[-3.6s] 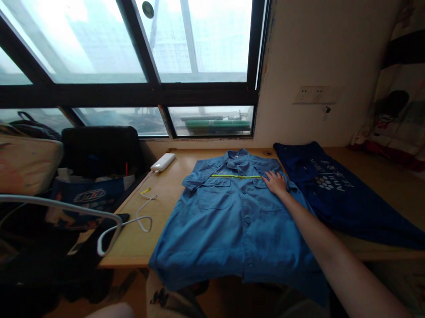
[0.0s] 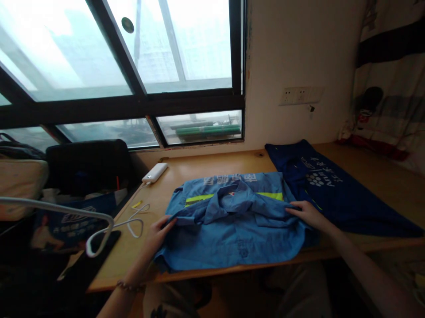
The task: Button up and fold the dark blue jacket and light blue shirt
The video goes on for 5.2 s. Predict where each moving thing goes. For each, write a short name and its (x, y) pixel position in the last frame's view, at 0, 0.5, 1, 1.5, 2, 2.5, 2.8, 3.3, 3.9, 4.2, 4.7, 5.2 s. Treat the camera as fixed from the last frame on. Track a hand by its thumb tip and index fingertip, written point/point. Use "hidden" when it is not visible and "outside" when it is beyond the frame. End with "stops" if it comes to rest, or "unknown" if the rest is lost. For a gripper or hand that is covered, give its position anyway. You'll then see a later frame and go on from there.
left hand: (177, 221)/(178, 220) (162, 247)/(161, 243) (224, 225)/(221, 217) (213, 219)/(213, 222) (210, 219)/(209, 221) (211, 219)/(211, 219) (219, 221)/(218, 218) (220, 221)/(218, 215) (185, 244)/(178, 234) (163, 245)/(160, 249) (160, 253)/(147, 268) (165, 236)/(165, 234)
right hand: (288, 209)/(286, 213) (305, 231)/(304, 233) (232, 232)/(232, 225) (251, 224)/(253, 224) (264, 221)/(262, 217) (266, 225)/(269, 215) (261, 243)/(266, 225) (276, 234)/(276, 219) (269, 225)/(270, 208) (292, 225)/(297, 227) (299, 231)/(306, 227) (313, 241)/(310, 238)

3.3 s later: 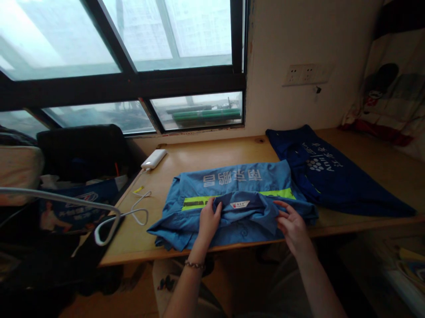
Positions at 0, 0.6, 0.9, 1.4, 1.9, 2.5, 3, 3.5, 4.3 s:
light blue shirt: (233, 201) (234, 204) (234, 205) (233, 205) (235, 206) (246, 219) (350, 220) (340, 160) (326, 170)
left hand: (221, 203)/(219, 198) (188, 225)/(181, 216) (167, 225)/(164, 229) (164, 233)/(153, 246) (168, 218)/(168, 216) (178, 207)/(182, 202) (241, 142)/(250, 139) (287, 121)/(286, 128) (216, 229)/(212, 212)
right hand: (276, 215)/(277, 201) (269, 207)/(271, 191) (292, 207)/(296, 209) (298, 212)/(304, 208) (312, 221)/(308, 218) (330, 252)/(311, 242) unknown

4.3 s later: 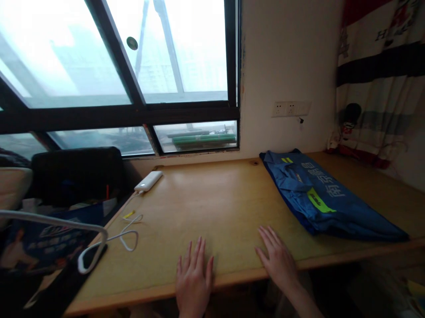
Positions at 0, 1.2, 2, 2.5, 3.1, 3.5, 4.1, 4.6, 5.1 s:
light blue shirt: (317, 194) (317, 194) (317, 194) (317, 194) (315, 190) (316, 193) hidden hidden (225, 206)
left hand: (209, 261)/(205, 240) (219, 269)/(213, 243) (222, 259)/(219, 237) (220, 259)/(218, 240) (220, 259)/(218, 241) (219, 259)/(218, 241) (215, 256)/(207, 235) unknown
right hand: (261, 248)/(259, 230) (262, 248)/(261, 235) (264, 246)/(261, 234) (264, 248)/(260, 236) (297, 201)/(308, 195) (309, 205)/(309, 203) unknown

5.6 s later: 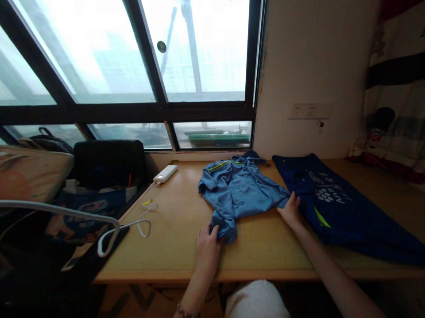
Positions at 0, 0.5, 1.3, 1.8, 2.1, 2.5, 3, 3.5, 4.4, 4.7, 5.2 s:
light blue shirt: (242, 189) (236, 199) (239, 220) (238, 230) (239, 233) (241, 223) (242, 222) (242, 223) (242, 223) (242, 223) (241, 218)
left hand: (220, 235)/(220, 226) (169, 233)/(175, 229) (237, 227)/(233, 212) (235, 254)/(232, 232) (237, 225)/(233, 227) (243, 185)/(239, 184) (242, 187)/(242, 183) (243, 187)/(244, 187) (246, 186)/(240, 186) (244, 187)/(241, 187) (237, 188)/(239, 182)
right hand: (279, 205)/(292, 192) (307, 195)/(298, 188) (241, 201)/(241, 192) (242, 215)/(245, 206) (243, 193)/(245, 197) (250, 187)/(245, 183) (247, 182)/(242, 179) (244, 185)/(244, 183) (247, 183)/(246, 183) (253, 180)/(252, 181) (249, 188)/(243, 185)

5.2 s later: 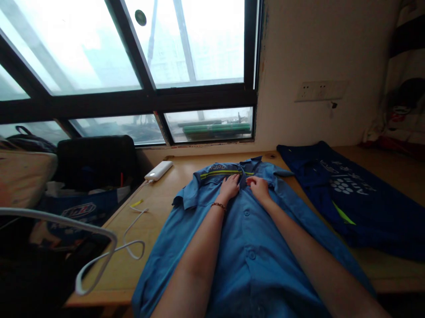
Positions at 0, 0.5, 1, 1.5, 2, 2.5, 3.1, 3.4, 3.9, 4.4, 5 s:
left hand: (239, 184)/(241, 176) (245, 191)/(241, 192) (247, 191)/(240, 193) (247, 192)/(243, 193) (246, 187)/(242, 189) (245, 189)/(242, 190) (247, 189)/(242, 191) (248, 197)/(240, 195) (243, 189)/(236, 180) (248, 197)/(242, 195) (248, 199)/(242, 202)
right hand: (253, 183)/(246, 180) (251, 185)/(245, 184) (244, 189)/(244, 186) (244, 188)/(245, 187) (245, 186)/(247, 186) (245, 184)/(246, 185) (246, 185)/(248, 185) (253, 181)/(254, 183) (250, 191)/(244, 191) (254, 192)/(247, 191) (246, 196)/(248, 193)

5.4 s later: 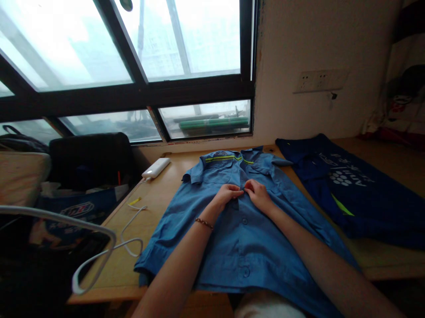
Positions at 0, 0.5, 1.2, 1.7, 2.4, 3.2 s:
left hand: (246, 193)/(241, 195) (248, 193)/(248, 193) (248, 193)/(244, 194) (248, 193)/(244, 192) (249, 194)/(244, 194) (233, 184)/(229, 184)
right hand: (246, 189)/(245, 188) (247, 185)/(248, 187) (249, 185)/(249, 188) (248, 185)/(253, 185) (251, 186)/(259, 182) (244, 194)/(239, 194)

